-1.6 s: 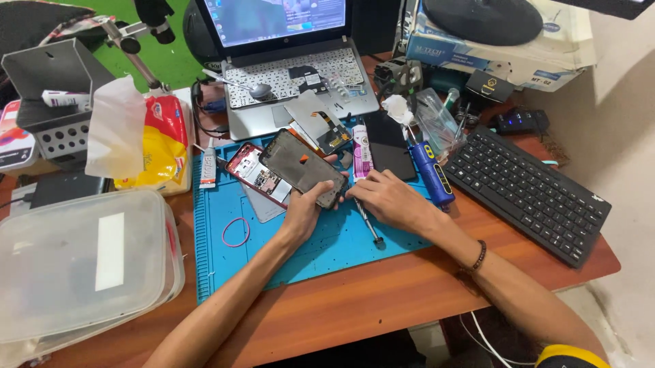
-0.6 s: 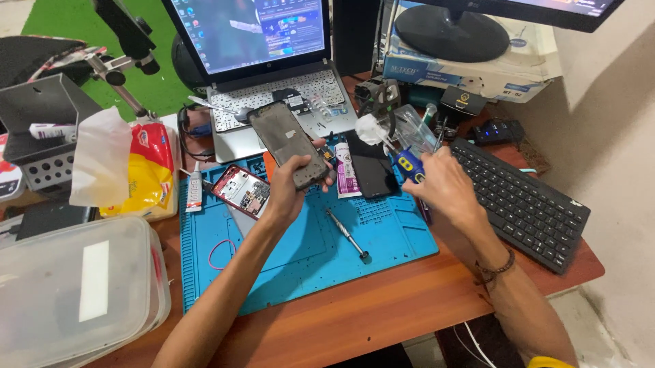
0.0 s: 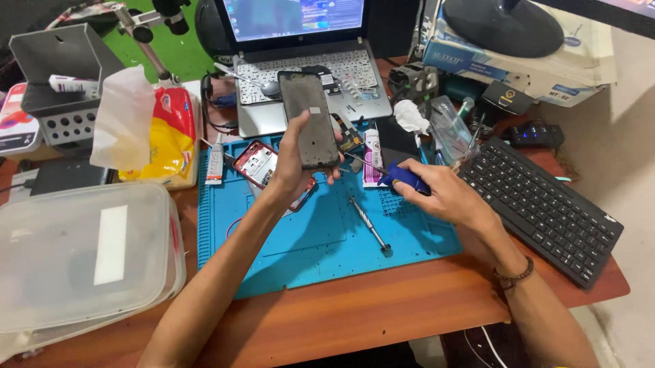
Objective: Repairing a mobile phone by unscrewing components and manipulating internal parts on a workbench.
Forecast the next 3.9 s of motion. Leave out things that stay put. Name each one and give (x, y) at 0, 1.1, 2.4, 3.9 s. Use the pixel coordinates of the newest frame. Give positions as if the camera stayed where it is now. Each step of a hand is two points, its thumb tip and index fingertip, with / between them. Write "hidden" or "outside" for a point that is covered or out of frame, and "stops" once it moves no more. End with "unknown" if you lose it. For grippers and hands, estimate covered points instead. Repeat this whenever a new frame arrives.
left hand: (301, 113)/(342, 137) (290, 104)/(342, 144) (286, 101)/(340, 137) (282, 112)/(341, 137)

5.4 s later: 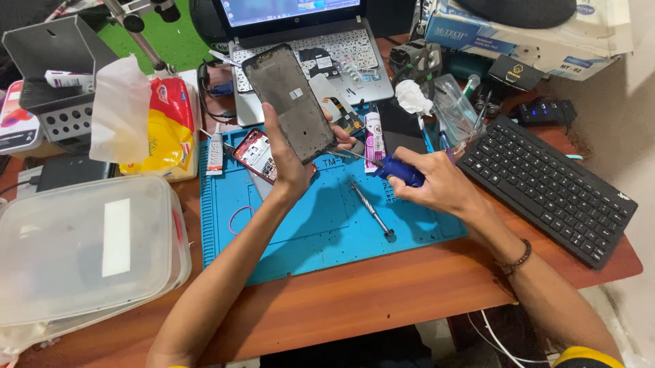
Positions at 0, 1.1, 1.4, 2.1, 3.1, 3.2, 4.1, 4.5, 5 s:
blue electric rotary tool: (402, 171) (399, 169) (414, 156) (415, 158) (409, 165) (410, 164) (415, 158) (413, 160) (410, 163)
left hand: (263, 114)/(335, 117) (283, 113)/(318, 110) (316, 108)/(311, 95) (325, 115)/(311, 97) (326, 118)/(315, 100) stops
right hand: (390, 184)/(391, 169) (390, 185)/(390, 163) (404, 169)/(406, 146) (402, 169)/(407, 148) (398, 176)/(401, 155) (398, 174)/(402, 152) (403, 169)/(409, 148) (403, 170)/(407, 149) (399, 175)/(403, 153)

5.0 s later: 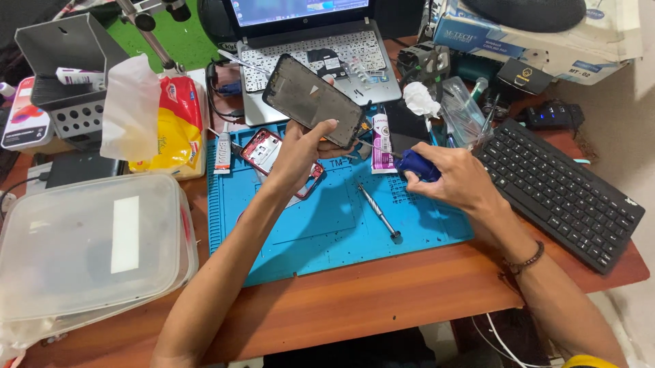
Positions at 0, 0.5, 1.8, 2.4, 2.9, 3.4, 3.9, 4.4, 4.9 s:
dark grey phone frame: (312, 101) (315, 102) (312, 100) (312, 102) (309, 99) (304, 93) (322, 105) (342, 136) (349, 147)
blue electric rotary tool: (418, 165) (420, 165) (414, 170) (410, 172) (432, 151) (423, 159) (420, 168) (403, 187) (400, 196)
left hand: (338, 121)/(328, 99) (338, 125)/(328, 100) (338, 117)/(327, 96) (340, 114)/(325, 100) (335, 114)/(329, 89) (331, 111)/(327, 92) (344, 126)/(341, 104) (317, 111)/(366, 130) (328, 119)/(378, 146)
right hand: (407, 176)/(411, 154) (409, 175)/(415, 157) (406, 180)/(409, 162) (399, 181)/(401, 167) (418, 161)/(424, 149) (410, 168)/(413, 145) (410, 181)/(410, 156) (397, 202)/(394, 179) (394, 210)/(395, 190)

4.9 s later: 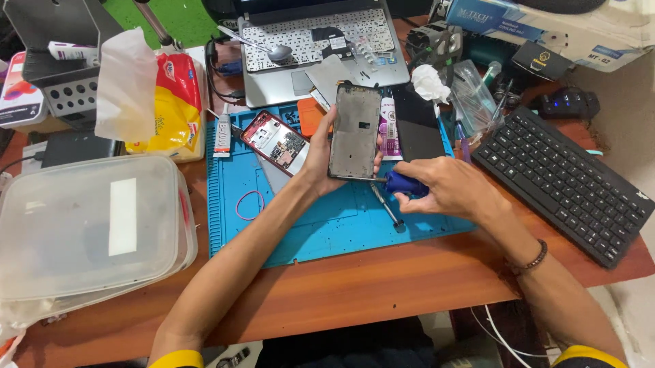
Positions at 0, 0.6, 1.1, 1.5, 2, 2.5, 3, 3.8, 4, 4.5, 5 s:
dark grey phone frame: (354, 132) (354, 130) (348, 126) (339, 120) (335, 116) (342, 116) (377, 111) (341, 150) (337, 147) (330, 144) (330, 144)
blue electric rotary tool: (405, 184) (408, 184) (403, 184) (398, 181) (401, 169) (416, 169) (443, 145) (443, 136) (441, 138) (433, 148) (431, 148)
left hand: (332, 101)/(384, 132) (331, 100)/(383, 134) (321, 99)/(377, 127) (306, 102)/(365, 122) (305, 103)/(367, 110) (376, 130)/(363, 112) (355, 111)/(389, 108) (337, 92)/(381, 148) (329, 87)/(375, 146) (329, 91)/(366, 135) (329, 91)/(366, 137)
right hand: (399, 199)/(400, 178) (403, 201)/(400, 179) (397, 198)/(393, 179) (392, 196)/(389, 180) (390, 180)/(393, 163) (414, 152)/(391, 144) (452, 121)/(424, 122) (433, 140)/(429, 131) (425, 149)/(432, 127) (421, 157)/(426, 135) (419, 160)/(423, 139)

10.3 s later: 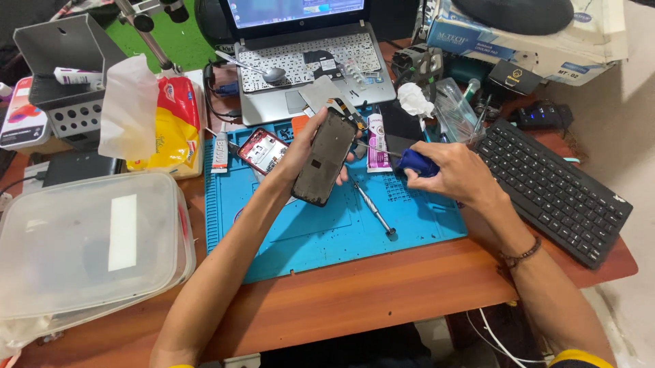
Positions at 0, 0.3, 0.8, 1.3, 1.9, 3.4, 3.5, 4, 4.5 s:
dark grey phone frame: (324, 157) (323, 156) (331, 160) (337, 173) (333, 174) stops
left hand: (321, 108)/(355, 149) (319, 108)/(356, 146) (318, 114)/(365, 134) (317, 134)/(364, 148) (309, 135)/(360, 142) (311, 133)/(355, 143) stops

